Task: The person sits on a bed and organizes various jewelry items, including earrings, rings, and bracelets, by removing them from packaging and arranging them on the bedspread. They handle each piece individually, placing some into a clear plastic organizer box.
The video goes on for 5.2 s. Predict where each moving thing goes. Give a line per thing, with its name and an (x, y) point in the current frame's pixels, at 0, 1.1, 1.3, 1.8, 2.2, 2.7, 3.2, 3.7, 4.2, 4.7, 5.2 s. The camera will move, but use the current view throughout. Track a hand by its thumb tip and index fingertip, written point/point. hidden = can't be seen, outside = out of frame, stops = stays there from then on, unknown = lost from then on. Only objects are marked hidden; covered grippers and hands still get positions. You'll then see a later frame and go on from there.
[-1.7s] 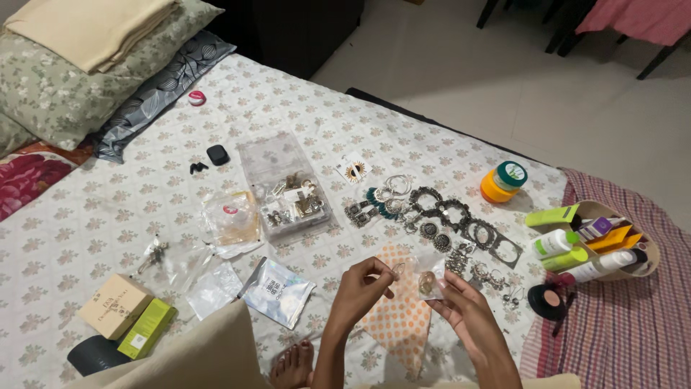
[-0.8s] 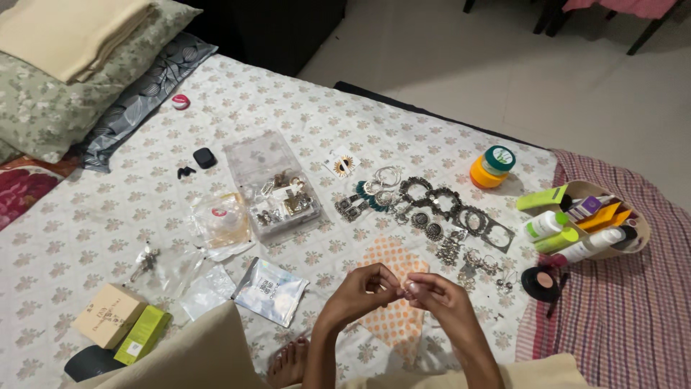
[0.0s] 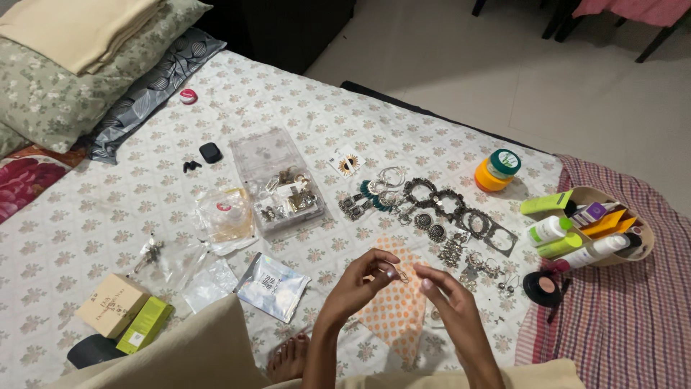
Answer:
thin gold ring: (401, 273) (425, 288) (421, 280) (417, 273) hidden hidden hidden hidden (413, 272) (449, 281) hidden
left hand: (394, 274)/(396, 262) (423, 284)/(433, 282) (420, 278)/(430, 280) (415, 270)/(425, 273) (412, 272)/(422, 272) (407, 271)/(415, 274) (414, 281)/(418, 281) (424, 287)/(425, 286) (407, 278)/(411, 273) (441, 286)/(455, 282) (430, 290)/(431, 292)
right hand: (425, 288)/(416, 274) (439, 270)/(436, 255) (450, 266)/(449, 254) (464, 260)/(457, 251) (472, 251)/(456, 256) (474, 254)/(458, 252) (465, 263)/(460, 253) (472, 262)/(467, 255) (477, 260)/(472, 253) (473, 262)/(466, 251) (466, 265)/(464, 256)

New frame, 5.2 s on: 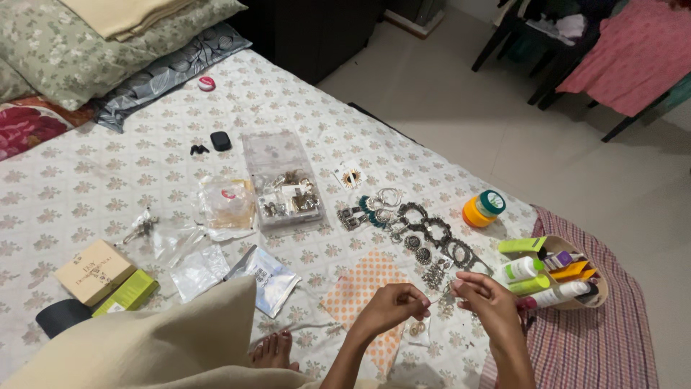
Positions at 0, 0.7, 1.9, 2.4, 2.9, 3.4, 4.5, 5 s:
small clear plastic jewelry packet: (417, 330) (417, 330) (421, 326) (429, 320) (413, 321) (412, 324) hidden (465, 349)
pair of small gold hoops: (416, 328) (416, 328) (418, 328) (425, 320) (403, 319) hidden (384, 318) (369, 315)
left hand: (425, 303)/(425, 306) (387, 330)/(383, 332) (398, 334)/(400, 334) (389, 312)/(406, 318) (387, 307)/(400, 312) (408, 319)/(407, 322) (379, 312)/(386, 302) (368, 303)/(375, 298)
right hand: (460, 285)/(458, 277) (437, 329)/(436, 323) (419, 330)/(429, 317) (437, 316)/(436, 313) (422, 309)/(426, 311) (420, 317)/(422, 315) (474, 346)/(489, 335) (428, 333)/(429, 321)

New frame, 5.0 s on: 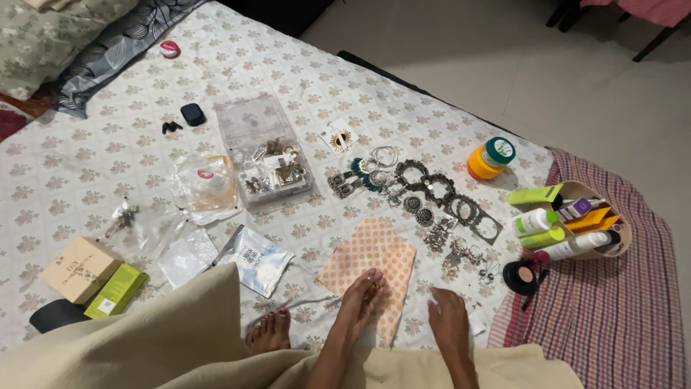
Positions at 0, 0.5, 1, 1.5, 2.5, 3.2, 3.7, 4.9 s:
orange polka-dot cloth: (370, 266) (375, 276) (356, 263) (353, 267) (364, 266) stops
V-shaped gold ring: hidden hidden hidden hidden (359, 271) (373, 273) hidden (417, 257)
pair of small gold hoops: (369, 290) (363, 272) hidden hidden hidden (353, 279) (356, 280) hidden
left hand: (369, 277)/(376, 271) (366, 272)/(362, 254) (361, 282)/(363, 267) (365, 280)/(364, 273) (349, 271)/(355, 263) (335, 261)/(358, 261) (328, 261)/(363, 258) (410, 281)/(403, 263)
right hand: (431, 302)/(432, 290) (399, 264)/(408, 253) (369, 283)/(364, 267) (377, 290)/(371, 272) (376, 282)/(375, 276) (382, 281)/(377, 269) (364, 279)/(364, 266) (434, 260)/(425, 254)

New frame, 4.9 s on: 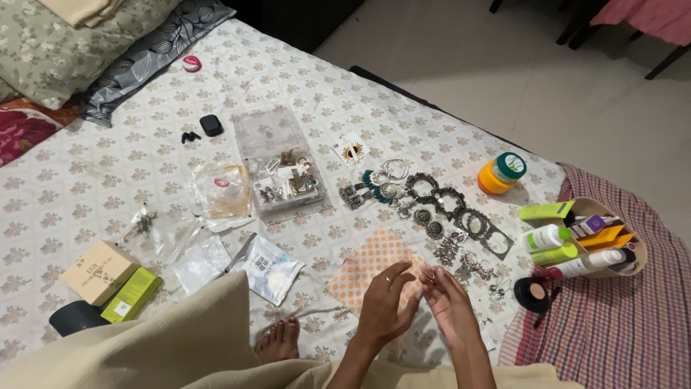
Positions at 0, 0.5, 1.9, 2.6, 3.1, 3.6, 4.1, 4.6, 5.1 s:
thin gold ring: (389, 279) (396, 284) (403, 276) (411, 272) (426, 275) (424, 273) stops
V-shaped gold ring: (425, 270) (429, 271) (427, 276) (429, 280) hidden hidden hidden (442, 281) (439, 266)
left hand: (418, 294)/(412, 276) (428, 301)/(424, 274) (435, 305)/(435, 263) (431, 302)/(444, 263) (444, 301)/(459, 271) (432, 299)/(452, 269) (431, 307)/(448, 267) (448, 321)/(460, 268) (421, 263)/(429, 243)
right hand: (443, 274)/(434, 267) (440, 273)/(429, 267) (431, 280)/(418, 278) (429, 288)/(414, 275) (451, 287)/(441, 279) (447, 290)/(436, 275) (448, 287)/(438, 272) (456, 292)/(443, 274) (452, 274)/(433, 264)

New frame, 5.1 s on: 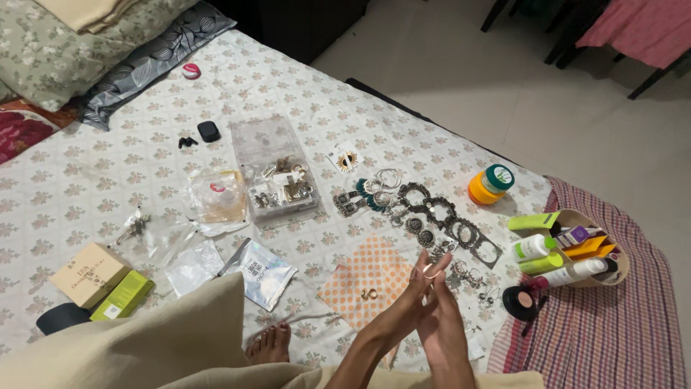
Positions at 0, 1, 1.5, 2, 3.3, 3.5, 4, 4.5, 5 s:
thin gold ring: (412, 281) (410, 276) (411, 278) (427, 293) (414, 273) (420, 277) (414, 276) (410, 269) (398, 279)
V-shaped gold ring: (431, 271) (426, 268) (430, 269) (454, 251) (449, 271) (457, 273) (447, 269) (437, 277) (420, 280)
left hand: (413, 267)/(421, 248) (469, 328)/(430, 248) (471, 336)/(430, 252) (481, 348)/(460, 276) (473, 329)/(461, 277) (476, 336)/(467, 274) (473, 323)/(456, 258) (469, 327)/(452, 251) (427, 304)/(427, 256)
right hand: (443, 279)/(425, 269) (444, 266)/(432, 246) (445, 268)/(431, 250) (472, 252)/(443, 247) (462, 282)/(463, 247) (473, 278)/(461, 250) (462, 265)/(443, 264) (447, 274)/(427, 278) (424, 280)/(410, 287)

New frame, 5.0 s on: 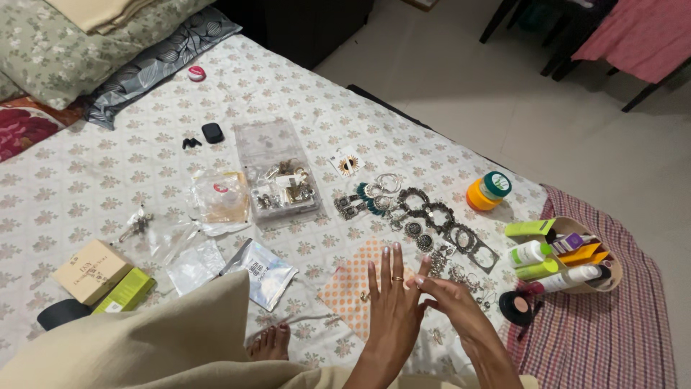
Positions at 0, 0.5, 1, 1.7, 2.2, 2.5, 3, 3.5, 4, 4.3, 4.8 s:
thin gold ring: (397, 279) (394, 278) (411, 274) (397, 275) (411, 269) (412, 271) (411, 272) (422, 278) (410, 274) (416, 273) (417, 274)
V-shaped gold ring: (419, 281) (411, 281) (437, 281) (420, 279) (433, 271) (434, 270) (439, 276) (447, 281) (437, 280) (444, 278) (442, 276)
left hand: (425, 304)/(426, 256) (409, 297)/(416, 255) (440, 306)/(448, 260) (411, 293)/(433, 254) (443, 309)/(450, 256) (447, 319)/(453, 256) (445, 310)/(452, 253) (452, 303)/(456, 255) (443, 298)/(450, 252) stops
right hand: (422, 280)/(409, 287) (417, 279)/(403, 284) (452, 279)/(431, 273) (433, 277)/(415, 272) (451, 276)/(433, 268) (449, 275)/(434, 265) (453, 278)/(436, 268) (461, 275)/(445, 257) (452, 275)/(436, 257) (459, 274)/(445, 255) (458, 272)/(443, 253)

